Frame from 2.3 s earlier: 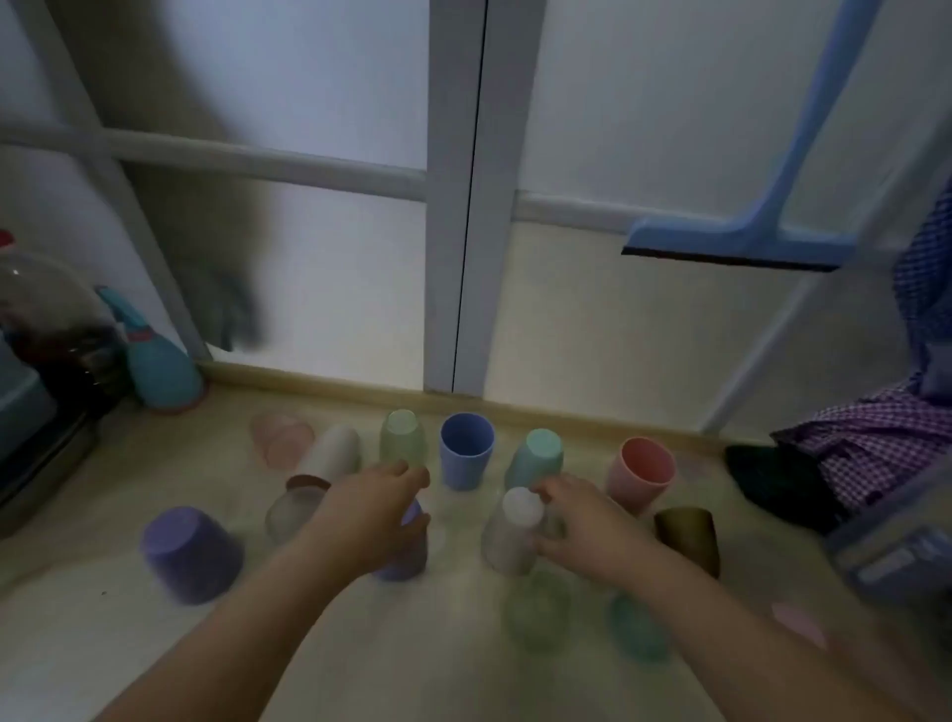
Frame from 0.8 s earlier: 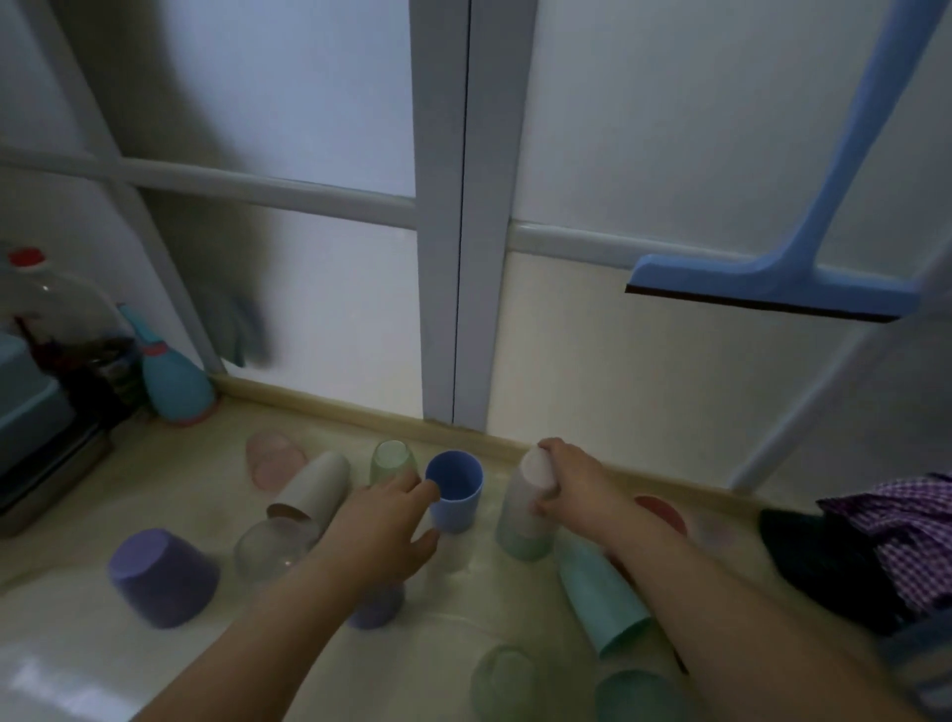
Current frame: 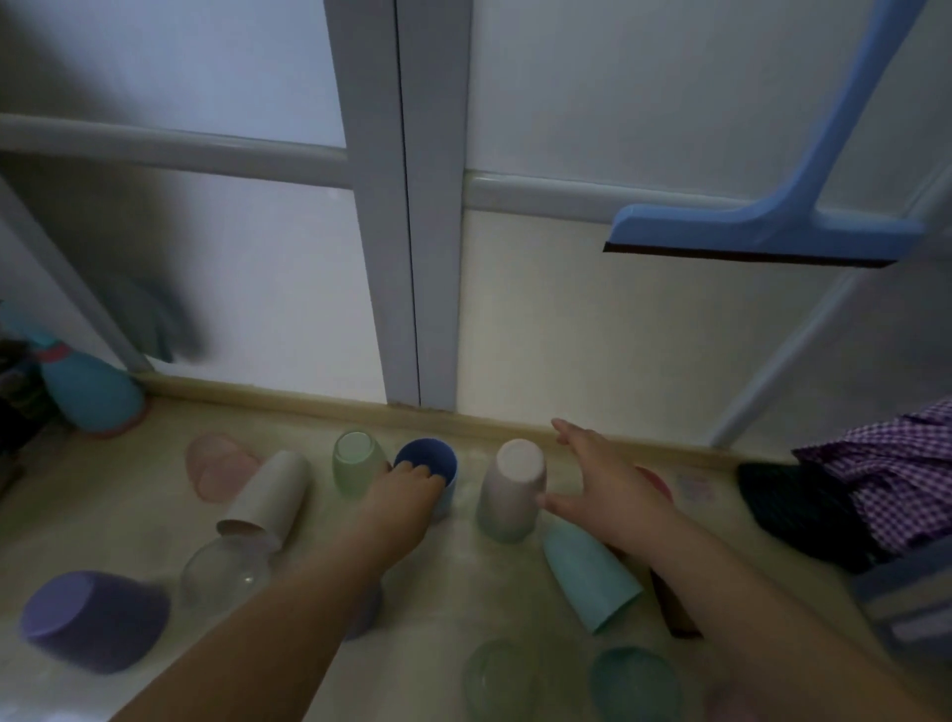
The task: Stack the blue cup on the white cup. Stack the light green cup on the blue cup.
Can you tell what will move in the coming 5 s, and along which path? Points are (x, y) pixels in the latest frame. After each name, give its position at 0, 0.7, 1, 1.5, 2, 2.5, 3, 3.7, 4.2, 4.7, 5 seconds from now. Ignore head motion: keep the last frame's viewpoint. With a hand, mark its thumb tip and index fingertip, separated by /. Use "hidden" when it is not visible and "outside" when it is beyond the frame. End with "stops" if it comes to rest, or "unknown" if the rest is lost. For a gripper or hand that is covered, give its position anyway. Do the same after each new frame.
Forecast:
blue cup: (428, 470) (502, 388) (505, 398) (523, 455) (515, 462) (508, 482) stops
light green opaque cup: (591, 576) (591, 576) (591, 576) (591, 576) (591, 576) (579, 572) (584, 525) (529, 388) (532, 421) (515, 436) (512, 454)
purple cup: (364, 612) (364, 612) (364, 612) (364, 612) (364, 612) (364, 612) (364, 612) (364, 612) (364, 612) (364, 612) (319, 609)
left hand: (420, 498)/(433, 481) (488, 413)/(485, 399) (473, 424)/(445, 411) (442, 444)/(428, 422) (465, 469)/(457, 445) (507, 554)/(501, 522) (494, 544)/(486, 516) (453, 465)/(439, 404) (497, 459)/(492, 436) (393, 495)/(392, 458) (338, 588)/(328, 513)
right hand: (531, 496)/(550, 412) (509, 455)/(526, 369) (522, 449)/(544, 373) (516, 461)/(525, 398) (509, 467)/(529, 393) (573, 590)/(601, 544) (563, 559)/(605, 512) (491, 429)/(543, 357) (501, 464)/(542, 393) (491, 451)/(554, 356) (381, 489)/(391, 418)

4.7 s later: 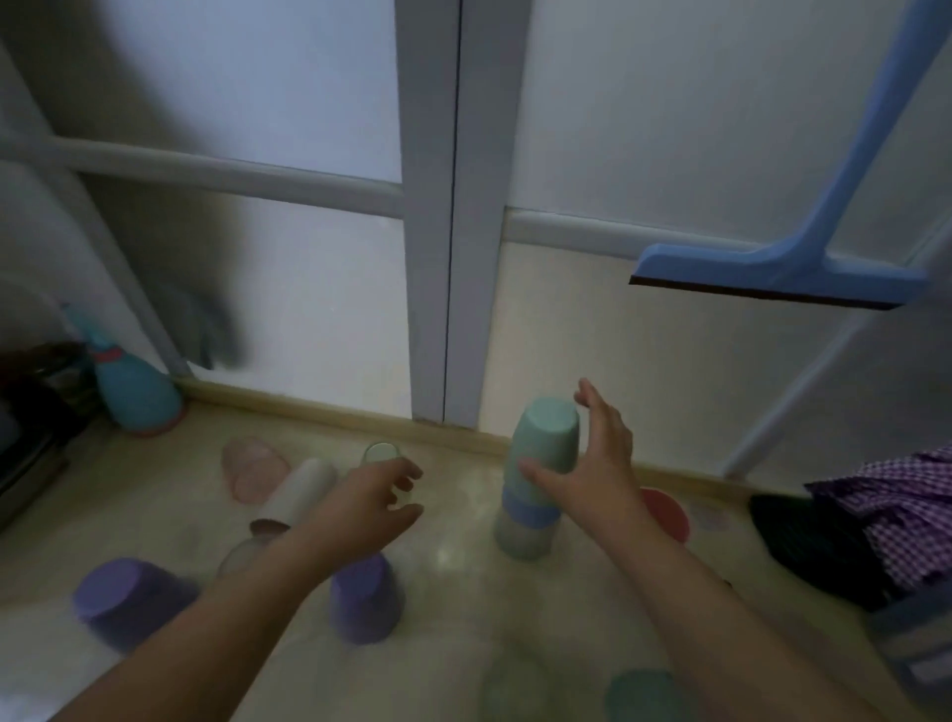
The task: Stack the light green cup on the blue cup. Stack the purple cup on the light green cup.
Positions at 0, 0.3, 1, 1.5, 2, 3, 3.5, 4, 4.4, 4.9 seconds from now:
light green opaque cup: (541, 451) (542, 478) stops
purple cup: (366, 597) (339, 618) (256, 544) (19, 465) outside (429, 415) (458, 392) (567, 296) (569, 386) (560, 397)
purple cup: (131, 601) (131, 601) (131, 601) (131, 601) (126, 612) (582, 384) (550, 420) (543, 453) stops
left hand: (424, 502)/(423, 468) (371, 587)/(362, 516) (312, 538)/(267, 475) (108, 473)/(73, 416) (5, 519)/outside (454, 419)/(424, 339) (478, 388)/(445, 324) (604, 281)/(568, 218) (595, 389)/(561, 328) (704, 475)/(705, 416)
right hand: (520, 464)/(581, 378) (420, 492)/(431, 427) (351, 529)/(366, 489) (154, 535)/(182, 469) (88, 641)/(96, 564) (565, 380)/(611, 302) (538, 420)/(573, 363) (609, 437)/(656, 372) (651, 475)/(691, 414) (725, 545)/(760, 494)

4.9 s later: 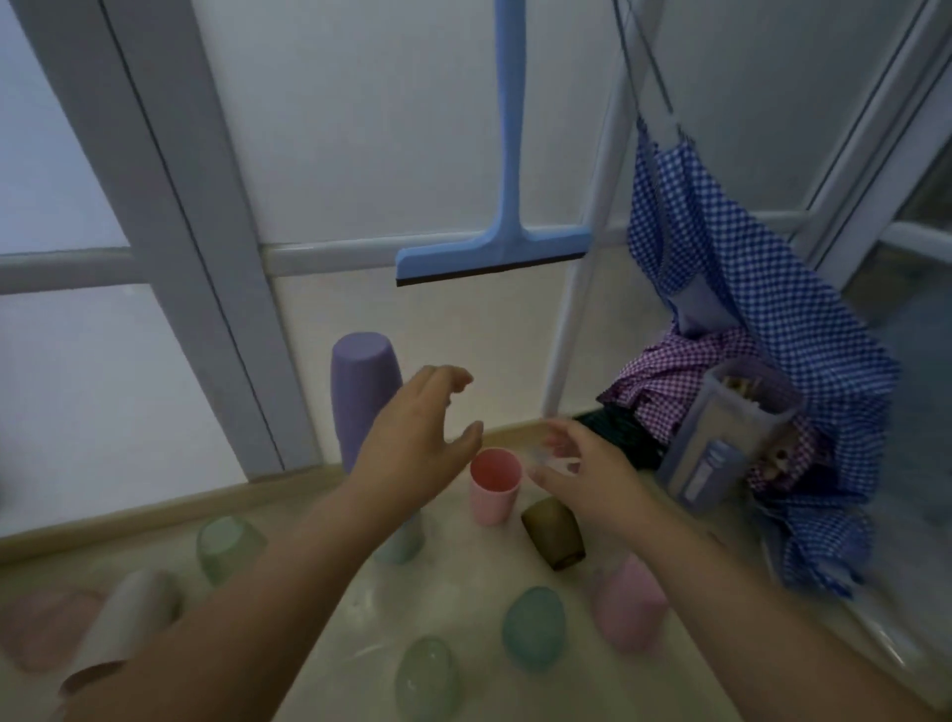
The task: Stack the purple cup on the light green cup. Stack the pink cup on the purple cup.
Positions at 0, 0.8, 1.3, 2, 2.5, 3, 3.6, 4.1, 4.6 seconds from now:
pink opaque cup: (631, 606) (631, 606) (628, 600) (579, 493) (568, 442) (469, 329) (362, 353) (360, 386) (360, 386)
pink opaque cup: (494, 485) (494, 485) (494, 485) (495, 482) (500, 493) (385, 515) (235, 524) (243, 344) (372, 244)
left hand: (483, 418)/(471, 373) (650, 540)/(641, 505) (597, 548)/(592, 522) (503, 502)/(491, 480) (498, 495)/(496, 493) (373, 521)/(368, 521) (206, 527)/(210, 519) (148, 346)/(156, 361) (218, 382)/(198, 356)
right hand: (525, 465)/(541, 417) (732, 593)/(746, 560) (625, 622)/(630, 560) (572, 500)/(587, 448) (559, 450)/(574, 396) (455, 335)/(477, 271) (341, 350)/(366, 293) (278, 393)/(300, 315) (374, 242)/(409, 184)

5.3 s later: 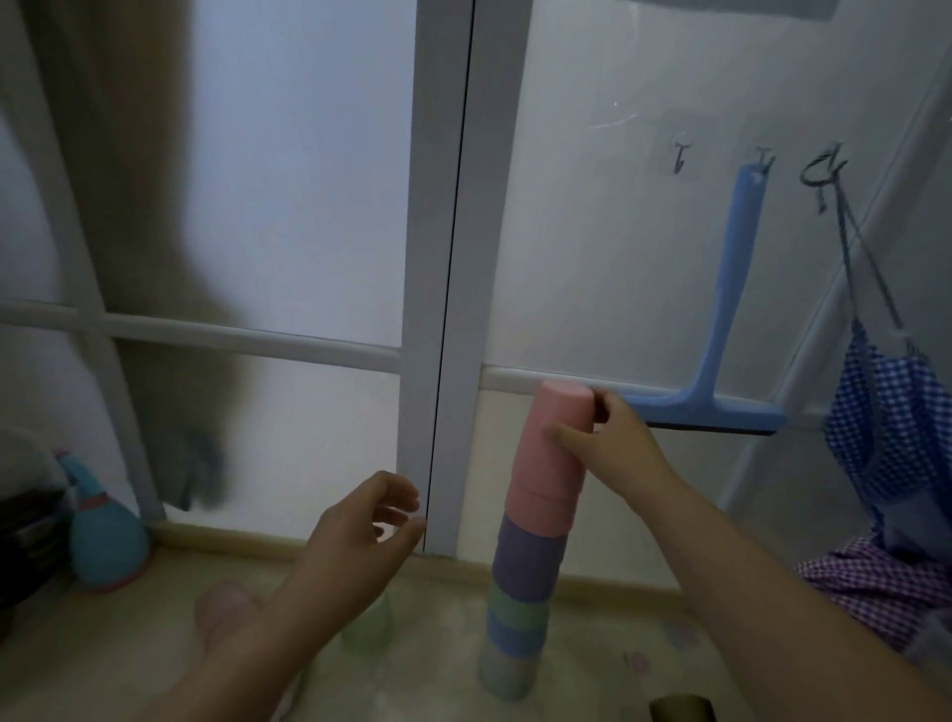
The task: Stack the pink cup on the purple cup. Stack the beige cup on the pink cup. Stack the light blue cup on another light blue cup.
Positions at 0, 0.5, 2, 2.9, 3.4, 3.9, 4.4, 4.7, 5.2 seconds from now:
pink opaque cup: (553, 441) (549, 467) stops
tall beige cup: (281, 655) (281, 655) (462, 339) (563, 397) stops
left hand: (421, 517)/(421, 506) (259, 569)/(251, 558) (298, 503)/(302, 484) (452, 501)/(455, 481) outside/(531, 703) outside outside outside outside
right hand: (547, 421)/(574, 386) (317, 537)/(322, 497) (433, 359)/(469, 318) (547, 408)/(587, 378) outside/(604, 685) outside outside outside/(637, 717) outside

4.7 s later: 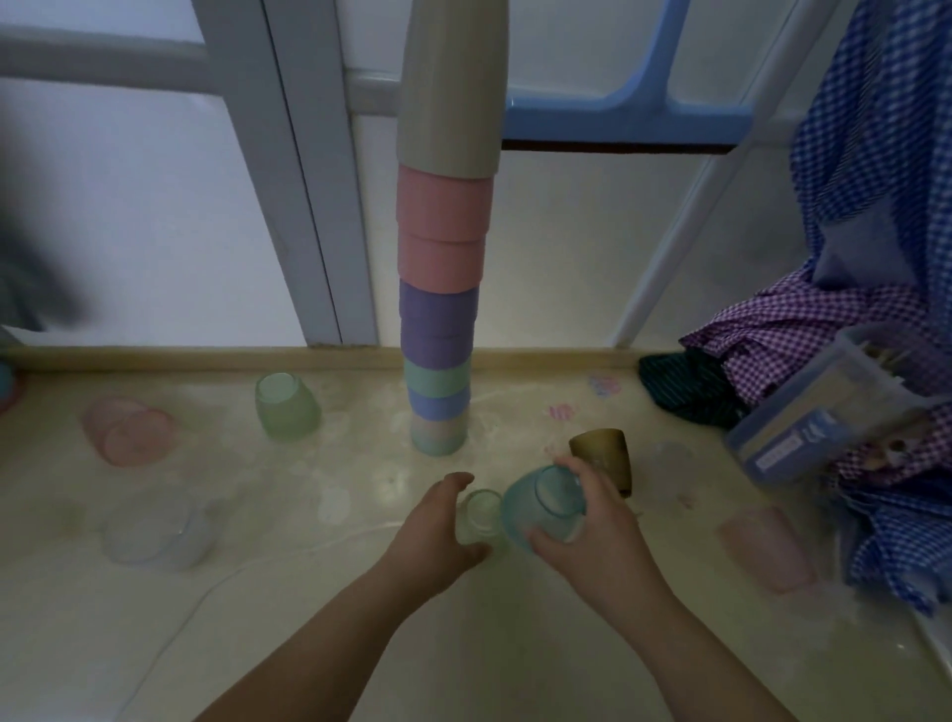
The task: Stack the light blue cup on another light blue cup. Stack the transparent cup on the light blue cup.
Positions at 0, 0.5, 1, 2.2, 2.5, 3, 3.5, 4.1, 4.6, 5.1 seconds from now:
light blue translucent cup: (541, 506) (484, 515) (481, 532) stops
pink translucent cup: (768, 549) (768, 549) (768, 549) (758, 508) (756, 526) (733, 452) (553, 460) (486, 496) (482, 527) (482, 527)
frosted transparent cup: (669, 472) (669, 472) (669, 472) (669, 469) (667, 468) (649, 399) (462, 416) (421, 444) (498, 464) (489, 503)
left hand: (491, 544)/(470, 471) (437, 535)/(423, 479) (549, 497)/(547, 447) (689, 479)/(669, 425) (695, 484)/(676, 434) (687, 418)/(677, 353) (489, 444)/(481, 377) (442, 465)/(413, 394) (529, 477)/(505, 408) (570, 415)/(549, 358)
right hand: (526, 526)/(548, 451) (468, 537)/(492, 467) (538, 528)/(570, 463) (745, 531)/(784, 495) (750, 541)/(785, 504) (730, 461)/(764, 404) (543, 486)/(567, 417) (468, 519)/(488, 442) (539, 503)/(563, 448) (611, 476)/(643, 440)

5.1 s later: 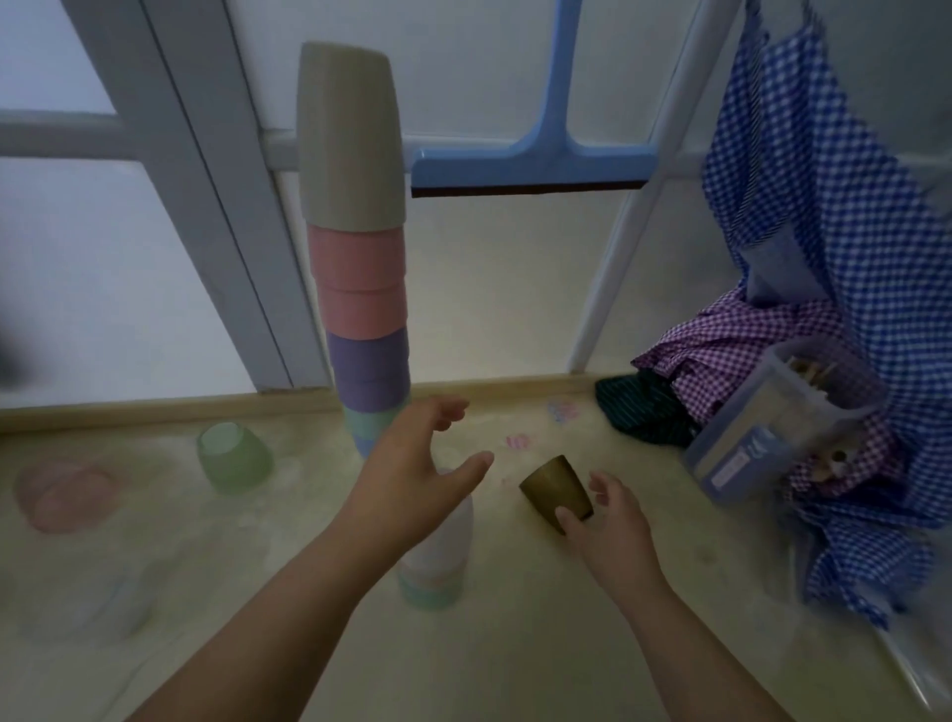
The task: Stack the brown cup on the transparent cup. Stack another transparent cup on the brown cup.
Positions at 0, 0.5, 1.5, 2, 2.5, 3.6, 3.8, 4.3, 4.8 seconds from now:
brown cup: (555, 493) (552, 482) (426, 495) (403, 517) stops
frosted transparent cup: (86, 601) (86, 601) (86, 601) (86, 601) (77, 595) (118, 463) (204, 386) (408, 469) (399, 484)
left hand: (492, 454)/(471, 398) (483, 441)/(470, 399) (351, 485)/(341, 448) (239, 499)/(228, 464) (91, 609)/(7, 556) (106, 544)/(87, 425) (238, 499)/(192, 391) (347, 490)/(324, 421) (319, 489)/(294, 427)
right hand: (557, 508)/(589, 468) (537, 495)/(569, 460) (418, 526)/(435, 430) (298, 477)/(299, 403) (157, 589)/(167, 530) (112, 437)/(153, 416) (183, 389)/(287, 312) (396, 481)/(424, 390) (372, 448)/(407, 354)

